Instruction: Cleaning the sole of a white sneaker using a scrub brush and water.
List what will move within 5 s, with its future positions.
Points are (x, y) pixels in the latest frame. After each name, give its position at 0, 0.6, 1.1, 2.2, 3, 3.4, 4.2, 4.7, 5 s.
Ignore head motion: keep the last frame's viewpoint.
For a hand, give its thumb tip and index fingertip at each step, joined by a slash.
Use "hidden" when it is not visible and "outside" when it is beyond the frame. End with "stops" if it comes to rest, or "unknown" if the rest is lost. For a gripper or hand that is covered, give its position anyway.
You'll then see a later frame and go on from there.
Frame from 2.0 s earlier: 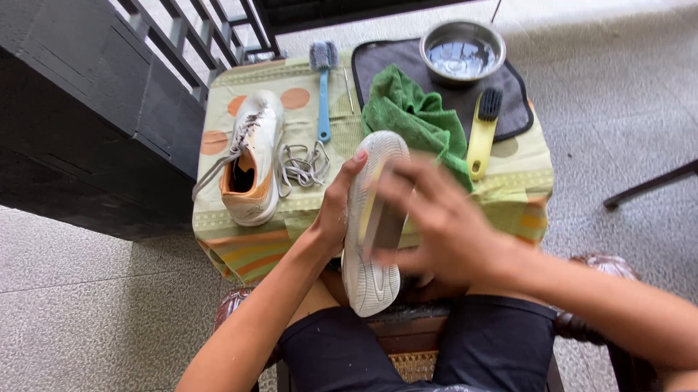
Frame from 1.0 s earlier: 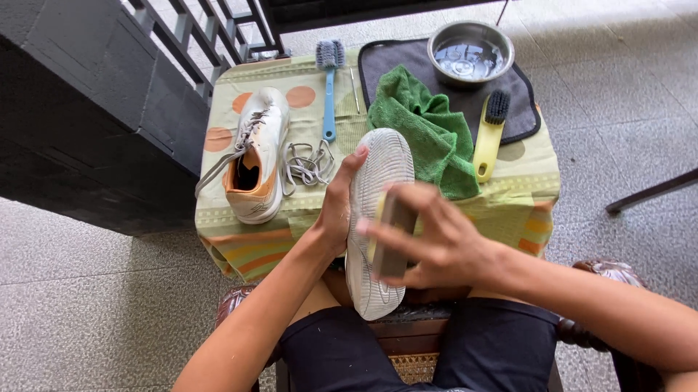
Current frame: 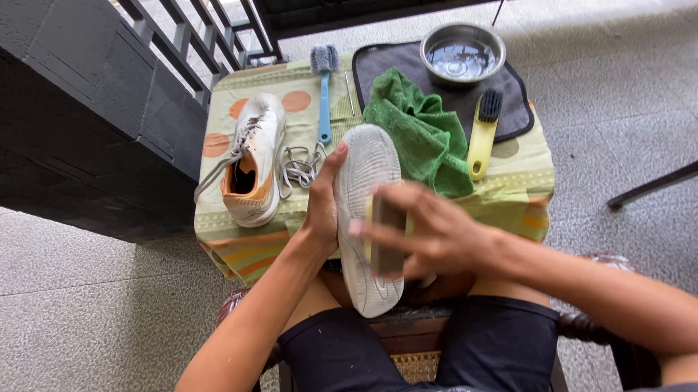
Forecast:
white sneaker without laces: (368, 220) (365, 216) (383, 234) (373, 225) (370, 222) (372, 225) (357, 206) (332, 183) (266, 143)
wooden block scrub brush with yellow bristles: (386, 232) (395, 240) (440, 146) (395, 227) (402, 185) (389, 223) (392, 232) (409, 185) (448, 137)
left hand: (341, 144)/(385, 157) (334, 138)/(374, 140) (377, 159)/(412, 168) (361, 156)/(404, 177) (346, 142)/(383, 149) (352, 143)/(391, 161) (316, 135)/(352, 129) (270, 143)/(297, 98) (205, 186)/(209, 101)
right hand: (370, 267)/(364, 215) (385, 267)/(369, 224) (403, 196)/(418, 129) (378, 261)/(380, 199) (370, 239)/(376, 184) (367, 278)/(363, 226) (379, 269)/(374, 224) (385, 218)/(406, 155) (495, 116)/(440, 105)

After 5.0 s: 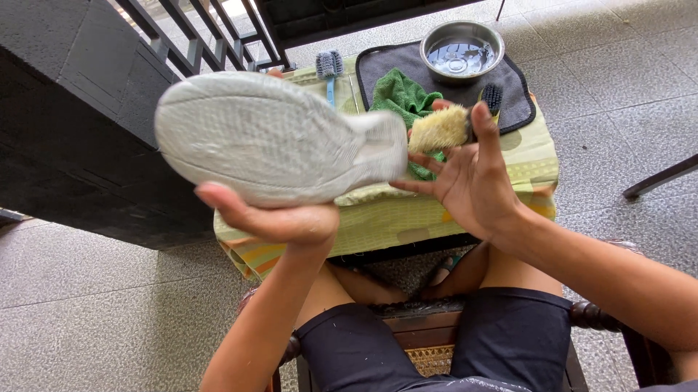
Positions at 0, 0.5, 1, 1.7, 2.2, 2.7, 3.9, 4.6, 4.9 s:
white sneaker without laces: (278, 142) (403, 172) (410, 183) (375, 200) (381, 195) (388, 193) (387, 204) (377, 208) (376, 213)
wooden block scrub brush with yellow bristles: (445, 128) (465, 83) (432, 112) (407, 173) (416, 137) (429, 98) (430, 135) (423, 165) (429, 160)
left hand: (227, 180)/(226, 107) (331, 212)/(377, 142) (400, 168)/(405, 138) (372, 163)/(387, 153) (373, 152)/(394, 151) (379, 145)/(411, 148) (383, 164)/(388, 157) (382, 168)/(393, 160) (388, 172)/(397, 164)
right hand: (484, 105)/(438, 100) (445, 89)/(454, 50) (400, 153)/(419, 76) (394, 199)/(398, 149) (394, 183)/(404, 130) (403, 148)/(421, 97) (401, 179)/(417, 128) (407, 191)/(417, 141) (412, 186)/(424, 137)

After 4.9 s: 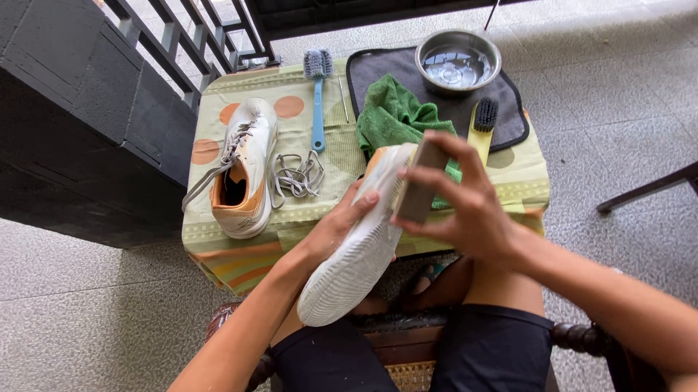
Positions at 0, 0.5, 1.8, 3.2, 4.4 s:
white sneaker without laces: (360, 236) (367, 232) (377, 242) (353, 219) (343, 202)
wooden block scrub brush with yellow bristles: (419, 183) (437, 154) (437, 151) (451, 52) hidden
left hand: (374, 194)/(383, 182) (377, 191)/(389, 178) (385, 196)/(394, 173) (335, 176)/(388, 186) (320, 163)/(351, 162)
right hand: (399, 209)/(415, 159) (404, 194)/(427, 147) (400, 196)/(425, 150) (430, 61)/(456, 37) unknown

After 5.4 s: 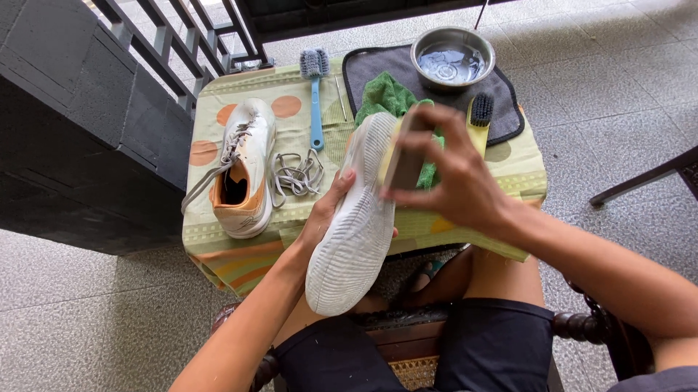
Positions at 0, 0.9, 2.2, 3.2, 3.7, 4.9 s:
white sneaker without laces: (357, 216) (357, 221) (363, 218) (370, 219) stops
wooden block scrub brush with yellow bristles: (406, 155) (415, 129) (424, 140) (429, 149) (425, 169) (416, 179)
left hand: (354, 170)/(389, 174) (354, 175)/(394, 185) (364, 176)/(379, 168) (369, 179)/(379, 161) (374, 181)/(383, 165) (378, 185)/(398, 169)
right hand: (387, 198)/(401, 137) (391, 188)/(405, 133) (402, 190)/(431, 143) (404, 197)/(436, 147) (406, 211)/(432, 159) (398, 219)/(427, 166)

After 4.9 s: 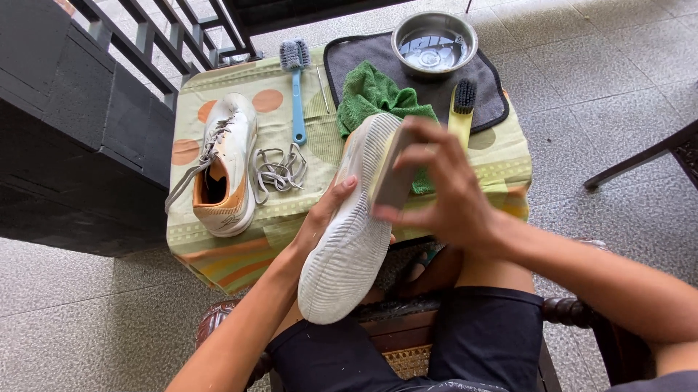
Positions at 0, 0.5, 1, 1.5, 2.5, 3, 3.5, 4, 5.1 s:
wooden block scrub brush with yellow bristles: (394, 172) (394, 186) (395, 180) (411, 149) (416, 135) (410, 153) (401, 169) (464, 113) (413, 147)
left hand: (356, 180)/(379, 162) (350, 174)/(371, 160) (353, 178)/(365, 156) (352, 177)/(375, 162) (355, 178)/(362, 153) (356, 178)/(365, 158) (358, 181)/(366, 157) (351, 184)/(379, 175) (331, 170)/(376, 176)
right hand: (378, 214)/(403, 159) (377, 218)/(402, 165) (376, 205)/(406, 156) (385, 191)/(416, 143) (387, 190)/(414, 140) (385, 199)/(418, 151) (384, 208)/(415, 159) (431, 144)/(479, 102) (386, 207)/(421, 159)

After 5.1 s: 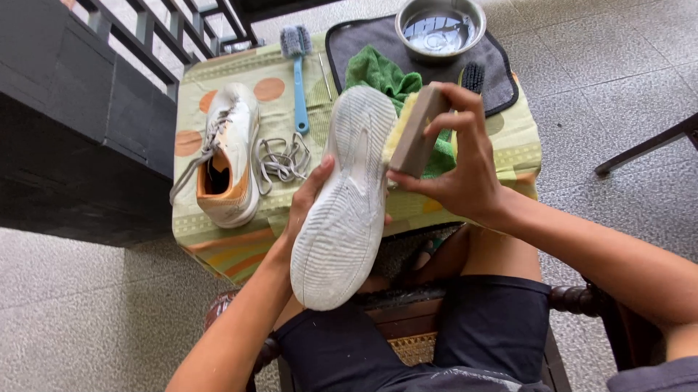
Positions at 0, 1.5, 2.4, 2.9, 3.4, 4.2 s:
white sneaker without laces: (347, 199) (351, 204) (355, 208) (368, 214) (370, 221) (357, 217)
wooden block scrub brush with yellow bristles: (416, 133) (402, 181) (398, 188) (408, 144) (424, 120) (398, 175)
left hand: (332, 159)/(378, 164) (340, 164)/(386, 174) (352, 171)/(365, 149) (364, 176)/(377, 155) (370, 182)/(379, 159) (367, 178)/(376, 155)
right hand: (388, 195)/(423, 146) (390, 202)/(424, 160) (389, 221)/(409, 170) (387, 187)/(422, 147) (393, 177)/(425, 126) (389, 211)/(410, 166)

